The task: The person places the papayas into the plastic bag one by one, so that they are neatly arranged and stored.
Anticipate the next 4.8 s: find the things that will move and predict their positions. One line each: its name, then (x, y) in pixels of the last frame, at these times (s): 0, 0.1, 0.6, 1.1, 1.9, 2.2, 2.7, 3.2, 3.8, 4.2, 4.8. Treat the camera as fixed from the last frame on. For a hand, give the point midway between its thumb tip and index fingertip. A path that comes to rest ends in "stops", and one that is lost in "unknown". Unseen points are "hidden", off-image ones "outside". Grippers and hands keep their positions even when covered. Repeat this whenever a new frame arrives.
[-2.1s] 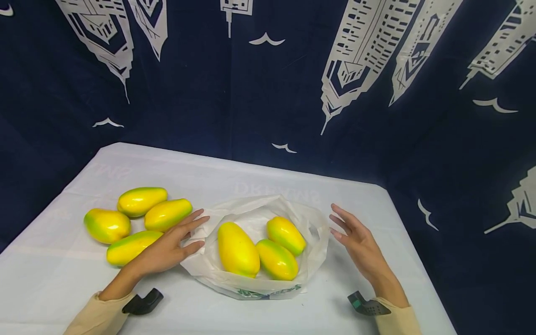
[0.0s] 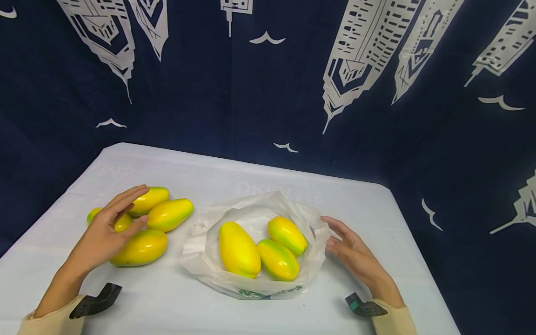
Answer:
yellow-green papaya: (117, 222) (117, 222) (117, 222) (111, 226) (110, 225) (108, 224) (109, 214) (141, 197) (181, 191) (204, 194) (243, 206)
left hand: (155, 203) (146, 203) (122, 208) (125, 212) (125, 213) (122, 211) (124, 203) (154, 194) (196, 193) (220, 199) (258, 214)

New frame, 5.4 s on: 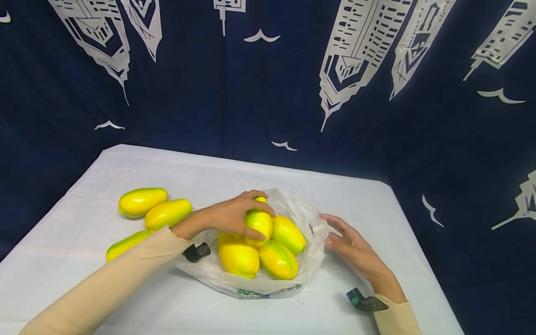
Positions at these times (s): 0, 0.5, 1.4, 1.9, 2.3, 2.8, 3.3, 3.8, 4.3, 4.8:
left hand: (273, 228) (271, 225) (266, 219) (246, 205) (224, 198) (195, 197) (165, 197) (156, 198) stops

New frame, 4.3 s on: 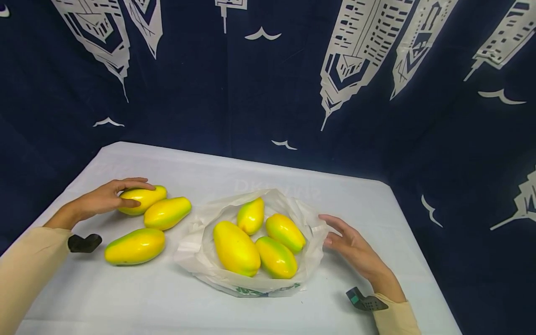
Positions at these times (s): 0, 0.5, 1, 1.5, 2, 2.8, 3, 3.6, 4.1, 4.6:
yellow-green papaya: (142, 198) (141, 198) (140, 192) (150, 186) (171, 183) (222, 196) (237, 205) (263, 218) (263, 225) (256, 229)
left hand: (154, 197) (155, 196) (154, 190) (162, 184) (181, 182) (231, 198) (246, 208) (273, 221) (273, 228) (262, 233)

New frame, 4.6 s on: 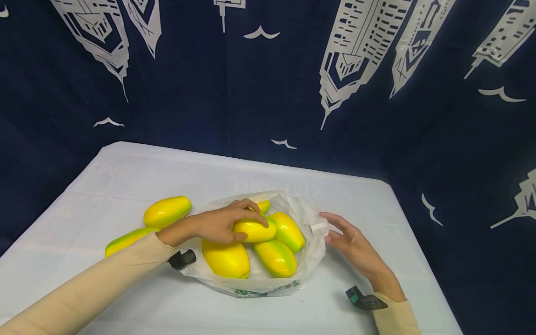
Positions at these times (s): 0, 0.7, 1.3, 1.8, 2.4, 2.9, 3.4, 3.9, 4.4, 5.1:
left hand: (261, 232) (257, 227) (255, 226) (244, 211) (208, 203) (184, 203) (179, 209) (180, 211) (180, 208) (184, 202)

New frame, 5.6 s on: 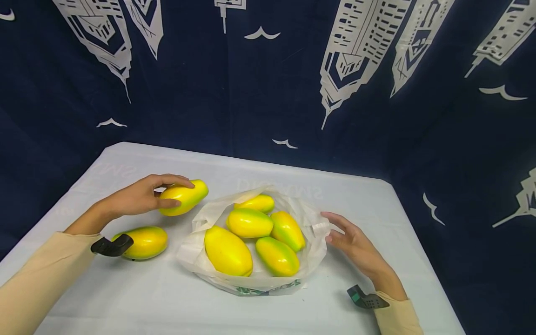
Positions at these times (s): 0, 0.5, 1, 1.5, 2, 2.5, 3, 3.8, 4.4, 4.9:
yellow-green papaya: (183, 197) (207, 201) (249, 202) (277, 204) (279, 206) (276, 208) (275, 209) stops
left hand: (193, 196) (216, 204) (256, 205) (282, 209) (280, 210) (282, 209) (281, 209) (257, 199) (205, 208) (164, 229)

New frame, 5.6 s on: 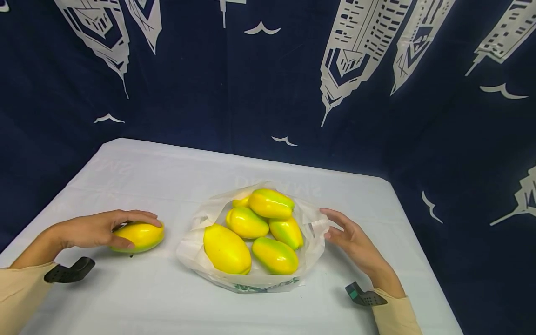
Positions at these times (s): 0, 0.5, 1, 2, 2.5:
yellow-green papaya: (137, 237) (138, 236) (141, 230) (206, 213) hidden
left hand: (153, 235) (155, 232) (159, 225) (221, 215) unknown

